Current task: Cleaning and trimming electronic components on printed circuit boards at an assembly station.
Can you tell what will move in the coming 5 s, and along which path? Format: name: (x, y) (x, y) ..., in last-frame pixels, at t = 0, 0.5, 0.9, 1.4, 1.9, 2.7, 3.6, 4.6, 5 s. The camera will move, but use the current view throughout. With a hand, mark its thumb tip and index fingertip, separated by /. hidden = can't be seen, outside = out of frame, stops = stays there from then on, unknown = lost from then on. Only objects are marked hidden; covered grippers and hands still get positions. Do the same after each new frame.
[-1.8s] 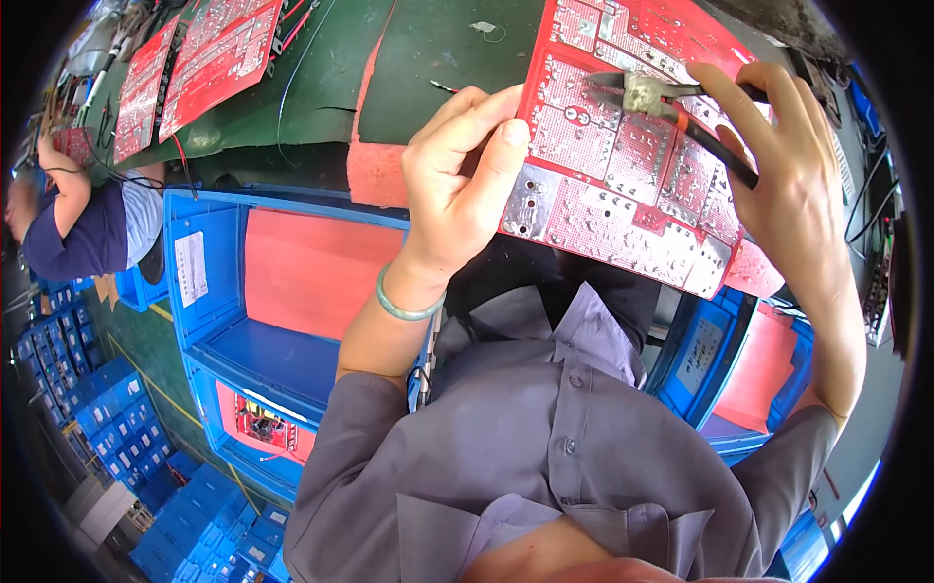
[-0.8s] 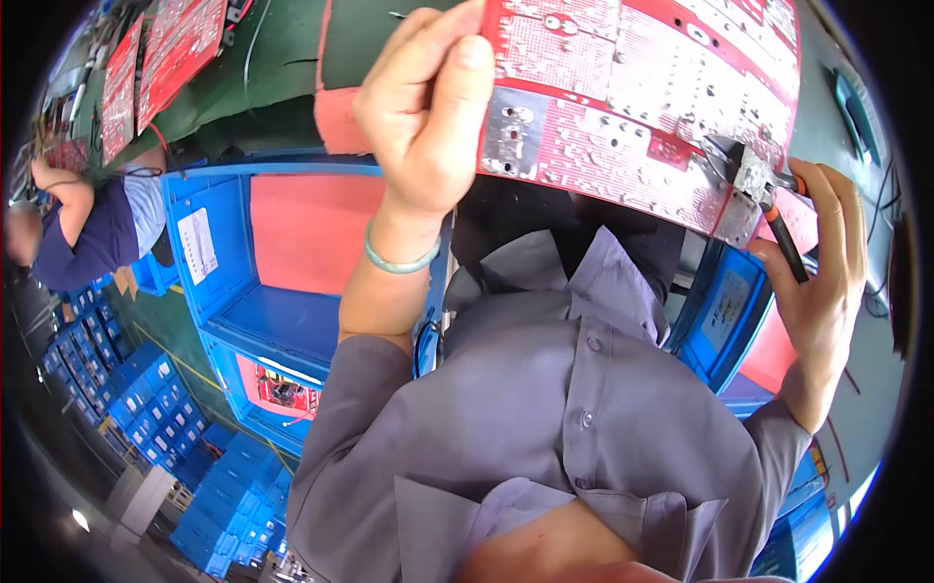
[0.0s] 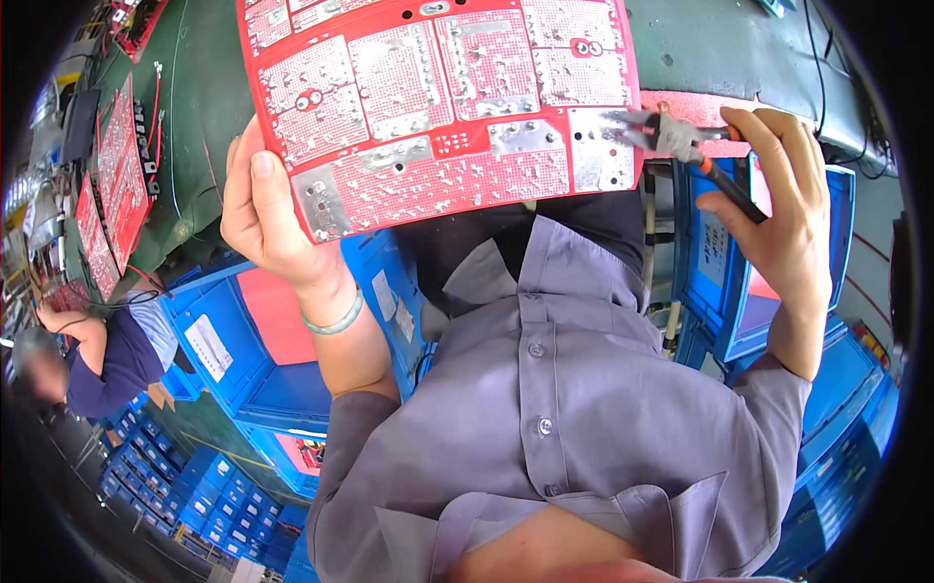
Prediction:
red printed circuit board: (438, 51) (435, 56) (435, 54) (437, 57) (433, 54) (421, 64) (431, 57) (432, 44) (423, 45)
black and orange cutting pliers: (695, 149) (671, 165) (648, 240) (676, 149) (674, 124) (631, 87) (647, 80) (684, 120) (667, 122)
left hand: (254, 156)/(267, 105) (251, 157)/(265, 106) (252, 159)/(266, 107) (252, 159)/(265, 106) (249, 159)/(264, 105) (239, 132)/(253, 91) (242, 125)/(255, 86) (241, 129)/(254, 87) (239, 134)/(252, 90)
right hand: (715, 194)/(736, 108) (717, 200)/(723, 123) (687, 254)/(692, 177) (723, 178)/(719, 97) (723, 129)/(694, 62) (684, 78)/(636, 33) (418, 92)/(297, 51) (720, 116)/(693, 74) (723, 134)/(688, 81)

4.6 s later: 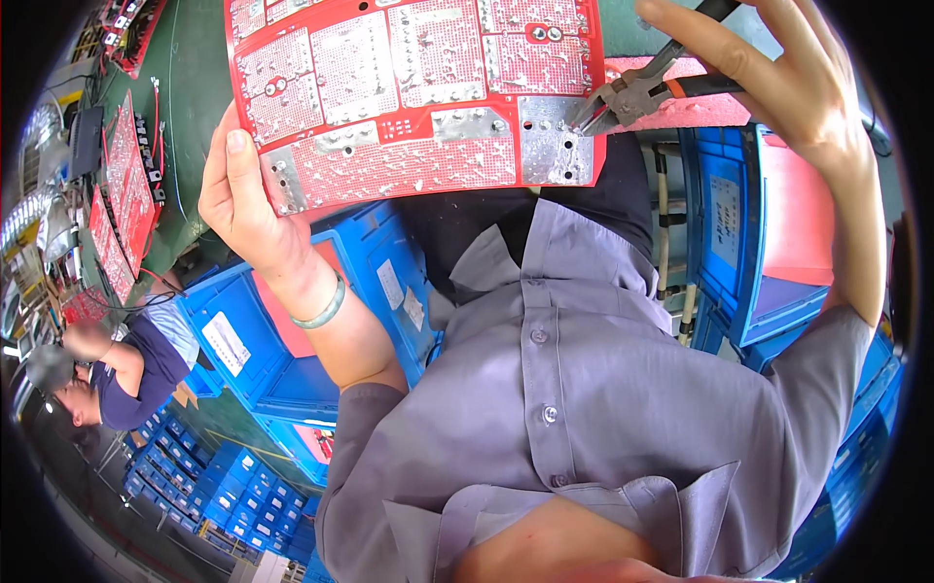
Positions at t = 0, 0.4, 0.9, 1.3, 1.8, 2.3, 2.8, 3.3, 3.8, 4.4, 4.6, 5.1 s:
red printed circuit board: (403, 36) (395, 38) (398, 36) (398, 33) (401, 63) (412, 65) (409, 68) (413, 68) (417, 64) (419, 62) (418, 63) (413, 43)
black and orange cutting pliers: (660, 82) (651, 90) (667, 152) (699, 87) (723, 42) (661, 12) (650, 20) (651, 21) (643, 1) (632, 7) (629, 5) outside
left hand: (228, 138)/(238, 98) (227, 142)/(237, 100) (227, 140)/(240, 98) (231, 144)/(245, 103) (293, 226)/(292, 176) (327, 202)/(315, 186) (333, 218)/(317, 206) (335, 239)/(310, 212) (344, 249)/(311, 227) (351, 246)/(317, 220) (343, 246)/(314, 221) (322, 222)/(308, 234)
right hand: (701, 75)/(661, 30) (714, 98)/(667, 44) (724, 150)/(699, 86) (752, 111)/(722, 37) (735, 111)/(729, 20) (701, 83)/outside (678, 84)/outside (671, 72)/(679, 6) (676, 52)/outside (662, 58)/outside (658, 52)/outside (667, 20)/outside

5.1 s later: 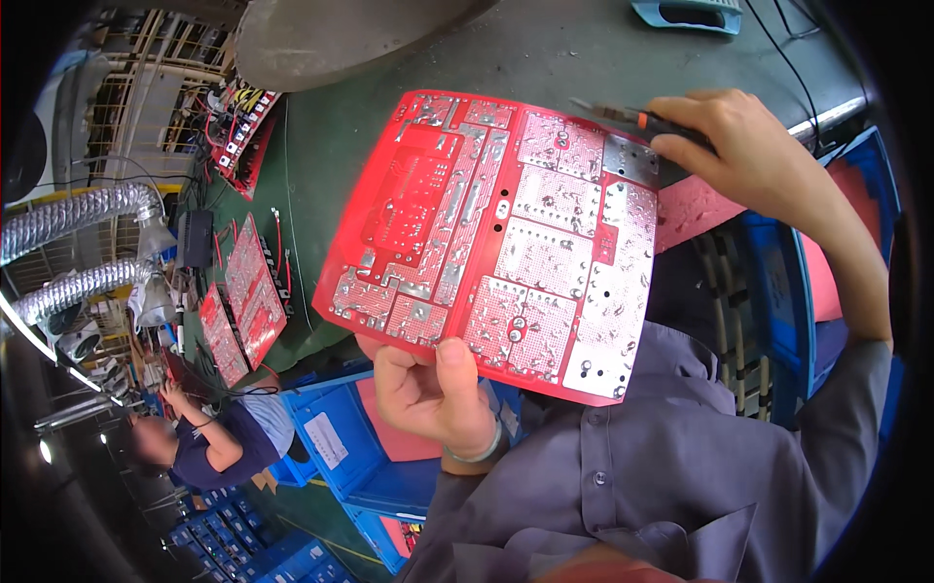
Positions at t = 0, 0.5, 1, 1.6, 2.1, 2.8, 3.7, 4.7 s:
red printed circuit board: (499, 226) (501, 229) (497, 230) (501, 233) (504, 228) (513, 233) (520, 231) (512, 172)
black and orange cutting pliers: (642, 120) (614, 122) (615, 79) (593, 120) (593, 86) (624, 101) (625, 100) (772, 81)
left hand: (453, 348)/(440, 354) (463, 345)/(448, 356) (442, 327)/(436, 339) (457, 339)/(443, 351) (454, 336)/(444, 345) (464, 338)/(453, 329) (477, 348)/(453, 322) (401, 223)/(383, 217)
right hand: (670, 146)/(658, 104) (646, 147)/(636, 102) (633, 106)/(635, 86) (621, 139)/(612, 98) (617, 109)/(612, 86) (655, 133)/(636, 82) (697, 148)/(618, 71) (769, 64)/(739, 38)

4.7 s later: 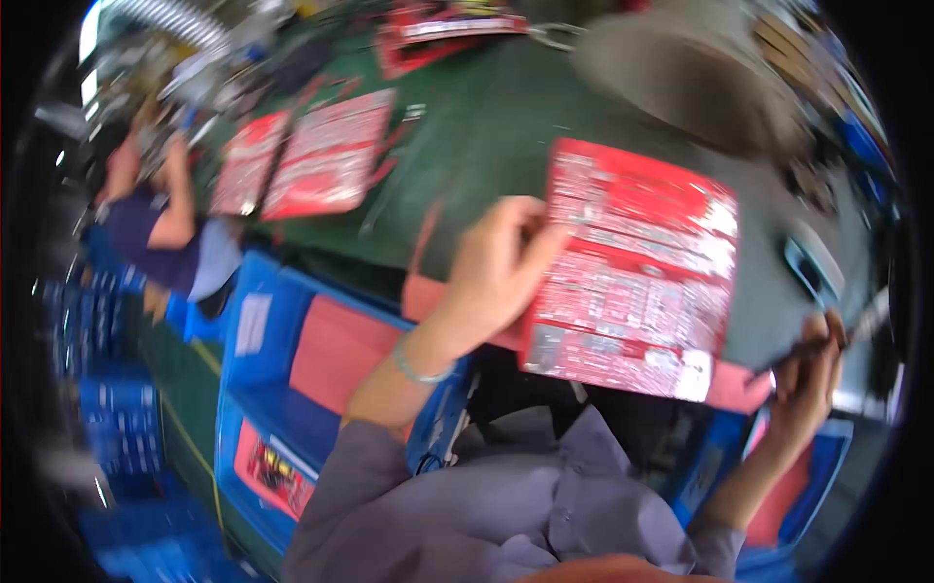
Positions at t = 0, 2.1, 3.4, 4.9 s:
red printed circuit board: (639, 262) (623, 253) stops
black and orange cutting pliers: (820, 344) (655, 403) (637, 423) (744, 408)
left hand: (553, 227)/(536, 207) (619, 420)/(599, 421) (617, 425)/(582, 450) (509, 178)/(523, 192)
right hand: (827, 335)/(823, 307) (679, 419)/(646, 441) (650, 429)/(623, 444) (732, 467)/(735, 390)

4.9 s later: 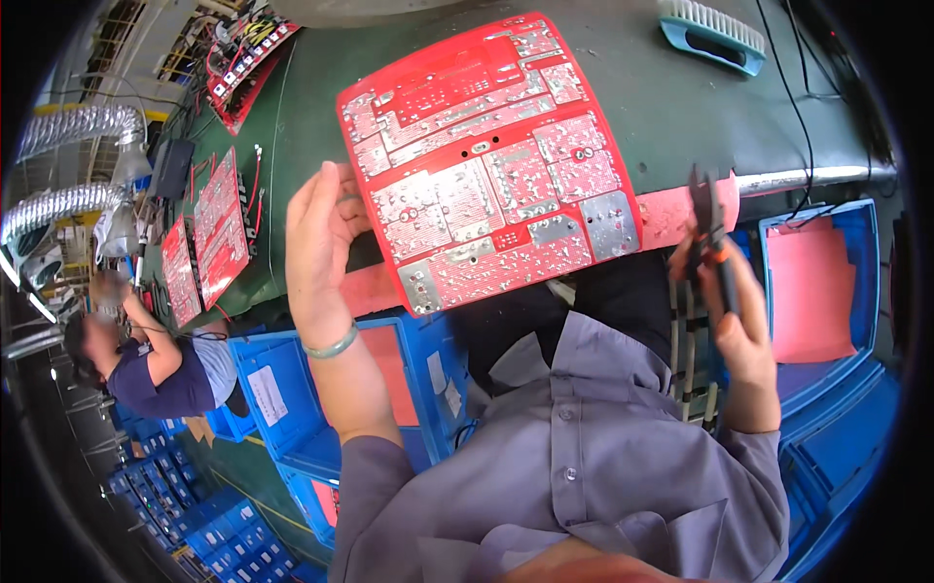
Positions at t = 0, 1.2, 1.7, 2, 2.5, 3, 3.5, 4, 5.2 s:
red printed circuit board: (482, 157) (515, 246) (515, 249) (515, 252) (514, 251) (518, 251) (525, 247) stops
black and orange cutting pliers: (711, 245) (650, 164) (646, 162) (617, 153) (606, 146) (596, 139) (605, 112) (579, 126) (569, 107)
left hand: (321, 168)/(349, 166) (463, 376)/(423, 319) (453, 368)/(416, 316) (461, 372)/(440, 322) (462, 372)/(435, 322) (471, 377)/(442, 327) (476, 378)/(429, 340) (479, 391)/(444, 333) (481, 381)/(459, 345)
right hand: (724, 329)/(693, 226) (680, 218)/(674, 146) (675, 216)/(670, 141) (652, 211)/(645, 133) (638, 201)/(634, 125) (635, 179)/(626, 123) (637, 148)/(631, 98) (623, 164)/(610, 105) (610, 138)/(598, 84)

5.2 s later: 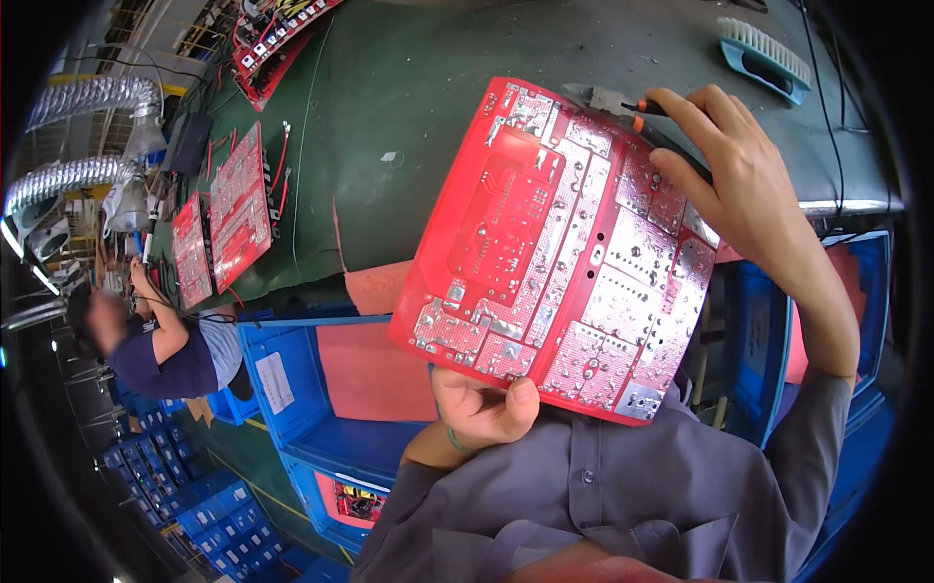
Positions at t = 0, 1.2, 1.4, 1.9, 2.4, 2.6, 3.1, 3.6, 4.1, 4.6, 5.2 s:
red printed circuit board: (576, 248) (574, 243) (570, 243) (559, 229) (555, 207) (563, 201) (564, 205) stops
black and orange cutting pliers: (633, 112) (623, 89) (630, 108) (669, 156) (676, 165) (685, 171) (652, 177) (653, 181) (649, 161) (727, 84) (733, 139)
left hand: (533, 389)/(511, 350) (524, 376)/(514, 363) (520, 370)/(493, 343) (476, 327)/(452, 314) (425, 219)/(417, 216) (424, 190)/(421, 182) (432, 191)/(424, 181) (436, 189)/(425, 179) (429, 187)/(425, 177) stops
right hand: (671, 150)/(664, 94) (659, 132)/(651, 79) (669, 148)/(658, 87) (701, 203)/(691, 130) (705, 211)/(696, 142) (714, 214)/(706, 145) (697, 219)/(674, 145) (699, 221)/(672, 154) (697, 199)/(673, 129) (708, 162)/(673, 90) (764, 180)/(744, 117)

